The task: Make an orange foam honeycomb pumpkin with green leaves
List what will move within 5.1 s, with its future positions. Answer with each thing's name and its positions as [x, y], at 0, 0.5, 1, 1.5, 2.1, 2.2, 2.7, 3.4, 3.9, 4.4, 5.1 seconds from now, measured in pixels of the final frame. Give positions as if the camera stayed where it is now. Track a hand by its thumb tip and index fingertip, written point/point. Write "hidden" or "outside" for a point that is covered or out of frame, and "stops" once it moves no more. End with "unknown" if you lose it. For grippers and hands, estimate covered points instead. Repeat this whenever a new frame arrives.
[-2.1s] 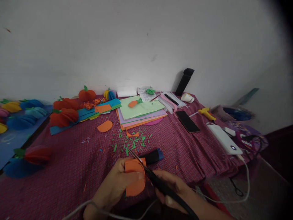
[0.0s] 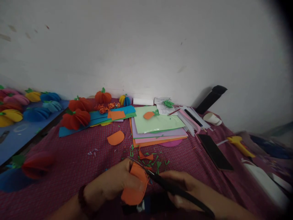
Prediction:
black-handled scissors: [164, 183] [166, 183] [166, 185] [172, 181] [174, 187] [173, 189] [168, 180] [164, 172] [164, 173] [172, 141] [175, 134]
stack of orange foam half-rounds: [136, 185] [136, 189] [138, 188] [142, 181] [135, 197] [135, 200] [135, 188] [135, 175] [136, 176] [138, 173] [149, 170]
left hand: [143, 190]/[144, 189] [141, 194]/[146, 189] [143, 192]/[145, 189] [150, 186]/[155, 178] [143, 206]/[144, 194] [142, 211]/[144, 197] [143, 194]/[144, 186] [141, 182]/[142, 177] [141, 182]/[143, 179] [145, 177]/[142, 175] [143, 170]/[151, 171]
right hand: [170, 203]/[155, 182] [169, 205]/[156, 184] [181, 211]/[156, 184] [205, 214]/[165, 186] outside/[160, 185] outside/[161, 186] [178, 217]/[157, 180] [168, 194]/[154, 174] [168, 195]/[154, 172] [174, 150]/[167, 138] [160, 163]/[151, 155]

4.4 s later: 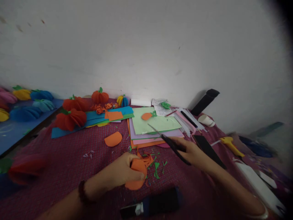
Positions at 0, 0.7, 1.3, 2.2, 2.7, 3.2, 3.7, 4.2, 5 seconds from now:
black-handled scissors: [169, 142] [172, 135] stops
stack of orange foam half-rounds: [137, 174] [148, 171] [143, 167] [145, 162] [147, 165] [148, 167] [148, 169] [154, 165] [149, 159]
orange half-round template piece: hidden hidden hidden [138, 167] [139, 169] [140, 170] [136, 168] [140, 160] [132, 121]
left hand: [144, 178]/[140, 177] [142, 171]/[151, 172] [150, 170]/[149, 173] [144, 160]/[141, 162] [145, 163]/[148, 164] [146, 166]/[144, 170] [150, 172]/[152, 156] [156, 164]/[154, 154] [138, 122]/[136, 121]
right hand: [172, 151]/[165, 139] [159, 164]/[150, 156] [153, 168]/[154, 173] [156, 165]/[150, 167] [158, 166]/[150, 166] [149, 167]/[148, 167] [151, 175]/[149, 172] [151, 168]/[151, 168] [149, 160]/[152, 162]

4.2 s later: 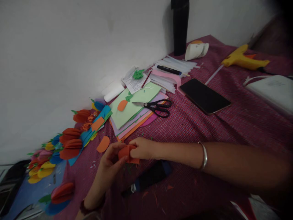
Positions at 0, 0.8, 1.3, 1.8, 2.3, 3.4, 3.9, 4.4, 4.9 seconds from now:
stack of orange foam half-rounds: [131, 155] [126, 151] [126, 150] [126, 151] [126, 149] [129, 145] [119, 154] [123, 155] [122, 160]
orange half-round template piece: [125, 153] [100, 127] [111, 117] [119, 110] stops
thin stack of orange foam half-rounds: [103, 145] [103, 145] [103, 145] [103, 147] [103, 149] [121, 157] [122, 158] [127, 159] [126, 161]
left hand: [129, 155]/[126, 146] [101, 126]/[100, 125] unknown
right hand: [131, 157]/[131, 157] [129, 150]/[129, 153] [130, 152]/[129, 151] [131, 151]/[128, 152] [129, 152]/[129, 151] [129, 143]/[129, 143] [123, 148]/[125, 156] [129, 161]/[128, 161] [126, 162]/[129, 165]

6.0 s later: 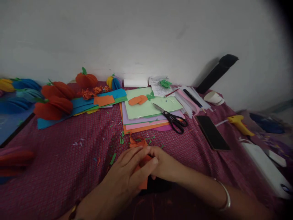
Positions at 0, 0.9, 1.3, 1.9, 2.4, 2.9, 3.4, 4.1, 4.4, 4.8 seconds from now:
stack of orange foam half-rounds: [143, 171] [136, 153] [132, 152] [135, 155] [133, 155] [130, 165] [135, 170] [131, 172] [132, 173] [135, 165]
left hand: [133, 172]/[154, 160] [131, 156]/[137, 157] [136, 157]/[139, 156] [138, 159]/[134, 137] [128, 142]/[140, 142] [127, 145]/[141, 150] [136, 161]/[138, 162] [128, 152]/[130, 152] [131, 153]/[133, 156] [132, 160]/[134, 155]
right hand: [141, 168]/[137, 167] [140, 159]/[139, 159] [137, 163]/[139, 158] [139, 150]/[143, 150] [143, 160]/[141, 164] [132, 176]/[131, 166] [140, 169]/[138, 169] [134, 167]/[134, 168] [133, 169]/[135, 171] [139, 166]/[145, 174]

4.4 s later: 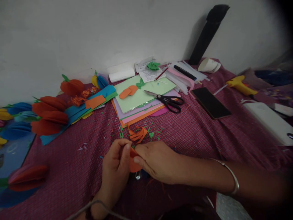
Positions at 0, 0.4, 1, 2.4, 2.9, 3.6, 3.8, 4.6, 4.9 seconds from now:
stack of orange foam half-rounds: [134, 161] [133, 153] [138, 159] [143, 152] [143, 173] [143, 152] [144, 159] [142, 154] [143, 164]
left hand: [129, 144]/[132, 146] [128, 150]/[131, 145] [134, 150]/[132, 153] [140, 159]/[140, 167] [136, 171]/[141, 165] [140, 159]/[141, 166] [140, 161]/[141, 171] [140, 159]/[140, 164] [142, 166]/[144, 170]
right hand: [134, 158]/[138, 159] [138, 154]/[145, 159] [139, 162]/[150, 164] [146, 152]/[150, 153] [145, 184]/[144, 170] [146, 154]/[149, 157] [144, 159]/[150, 160] [144, 154]/[150, 157] [141, 164]/[152, 161]

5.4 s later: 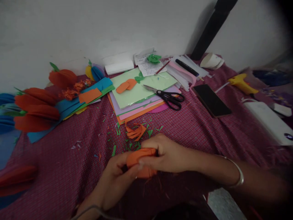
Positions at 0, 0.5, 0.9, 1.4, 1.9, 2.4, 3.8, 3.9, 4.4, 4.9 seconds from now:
stack of orange foam half-rounds: [142, 163] [146, 175] [137, 159] [142, 169] [142, 170] [136, 158] [140, 163] stops
left hand: [144, 167]/[146, 172] [144, 176]/[147, 178] [145, 163]/[145, 166] [148, 173]/[151, 171] [146, 173]/[151, 174] [143, 161]/[141, 168] [148, 168]/[152, 161] [148, 167]/[151, 162] [149, 167]/[152, 160] [148, 166]/[149, 160]
right hand: [138, 167]/[153, 163] [140, 183]/[148, 166] [139, 159]/[151, 161] [140, 169]/[151, 163] [138, 171]/[147, 160] [140, 158]/[148, 159] [134, 169]/[143, 158] stops

